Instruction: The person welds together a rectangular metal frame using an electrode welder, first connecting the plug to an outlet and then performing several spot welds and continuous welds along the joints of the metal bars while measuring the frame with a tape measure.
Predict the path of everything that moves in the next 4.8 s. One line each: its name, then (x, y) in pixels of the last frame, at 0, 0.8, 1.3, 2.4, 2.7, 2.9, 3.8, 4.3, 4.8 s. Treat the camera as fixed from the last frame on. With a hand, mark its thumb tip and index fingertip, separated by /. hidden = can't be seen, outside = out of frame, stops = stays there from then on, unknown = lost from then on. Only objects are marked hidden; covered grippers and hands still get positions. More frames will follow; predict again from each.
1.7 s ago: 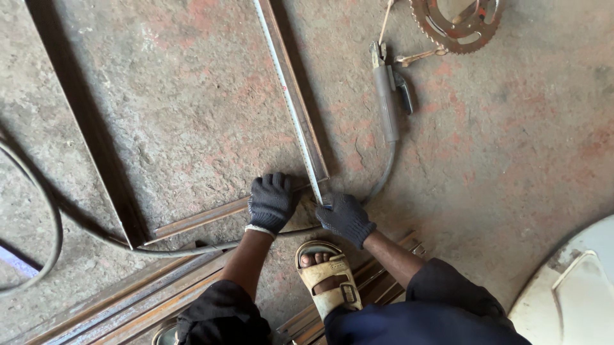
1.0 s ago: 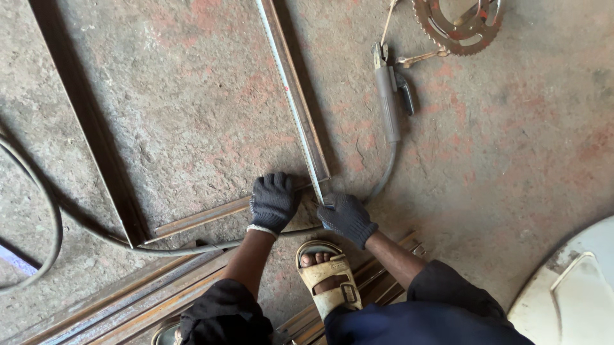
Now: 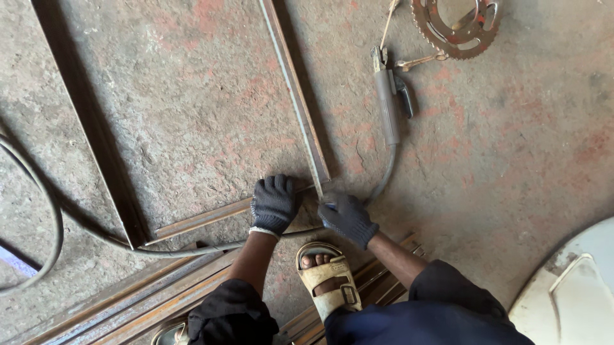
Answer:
blue and white tape measure: (328, 203) (360, 185) stops
grey welding electrode holder: (387, 98) (387, 98) (387, 98) (387, 98) (391, 92) (391, 91) (421, 223) (382, 232) (381, 235)
left hand: (302, 195)/(291, 181) (302, 194)/(289, 181) (302, 194)/(290, 183) (303, 194)/(291, 183) (303, 194)/(291, 182) (303, 194)/(291, 183) (301, 195)/(290, 184) (301, 194)/(291, 185) (288, 190)/(287, 186)
right hand: (321, 206)/(322, 206) (350, 185)/(354, 177) (306, 152)/(327, 152) (343, 116)/(362, 116) (378, 110)/(407, 81) (380, 110)/(408, 75) (422, 245)/(424, 222) (387, 252)/(389, 236) (383, 252)/(378, 238)

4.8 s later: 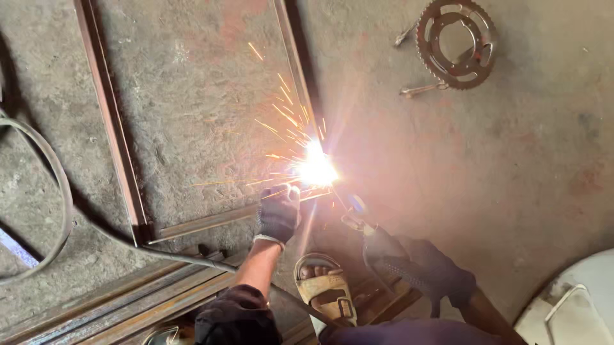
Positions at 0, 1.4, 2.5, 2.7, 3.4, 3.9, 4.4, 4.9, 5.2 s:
grey welding electrode holder: (382, 244) (392, 267) (385, 260) (397, 263) (390, 265) (384, 262) (394, 262) (441, 192) (424, 197)
left hand: (293, 200)/(292, 196) (304, 203)/(294, 193) (298, 194)/(291, 193) (304, 202)/(294, 193) (304, 203)/(295, 192) (302, 202)/(291, 196) (299, 198)/(291, 194) (291, 205)/(286, 196) (287, 209)/(281, 201)
right hand: (383, 260)/(378, 248) (402, 290)/(395, 273) (399, 288)/(393, 265) (400, 283)/(398, 271) (398, 288)/(393, 272) (390, 282)/(383, 268) (401, 280)/(397, 260) (425, 199)/(446, 202) (387, 206)/(401, 189)

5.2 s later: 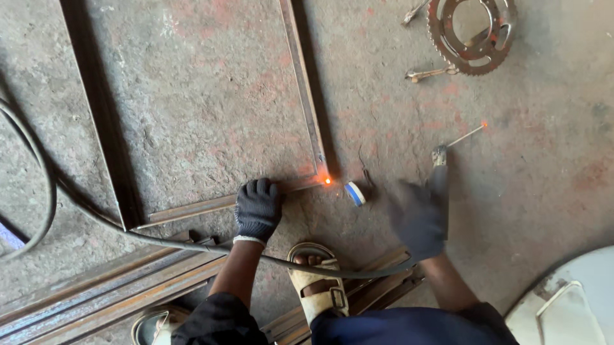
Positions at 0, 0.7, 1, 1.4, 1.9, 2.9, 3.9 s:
blue and white tape measure: (356, 194) (274, 161) (256, 215) (237, 271) (226, 320) (156, 221) (83, 236)
long grey welding cable: (104, 222) (104, 222) (104, 222) (90, 236) (42, 303) outside outside
left hand: (281, 197)/(274, 188) (285, 192)/(254, 151) (223, 195)/(206, 133) (100, 238)/(105, 216) (83, 282)/(61, 281) (142, 238)/(155, 208) (71, 242)/(79, 237)
right hand: (385, 198)/(401, 180) (286, 148)/(280, 151) (212, 161)/(203, 146) (225, 277)/(222, 265) (215, 331)/(211, 319) (250, 202)/(254, 199) (107, 161)/(126, 140)

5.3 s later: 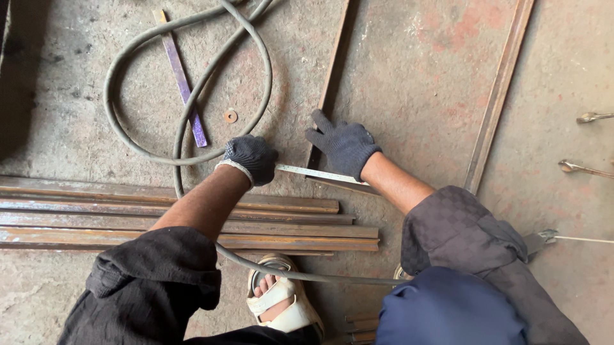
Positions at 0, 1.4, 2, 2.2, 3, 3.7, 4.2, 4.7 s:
blue and white tape measure: (272, 166) (287, 156) (275, 159) (273, 163) stops
left hand: (268, 164)/(268, 163) (286, 156)/(278, 159) (275, 157)/(273, 158) (272, 163)/(271, 163) stops
right hand: (332, 153)/(309, 132) (417, 192)/(419, 194) (414, 193)/(415, 192) stops

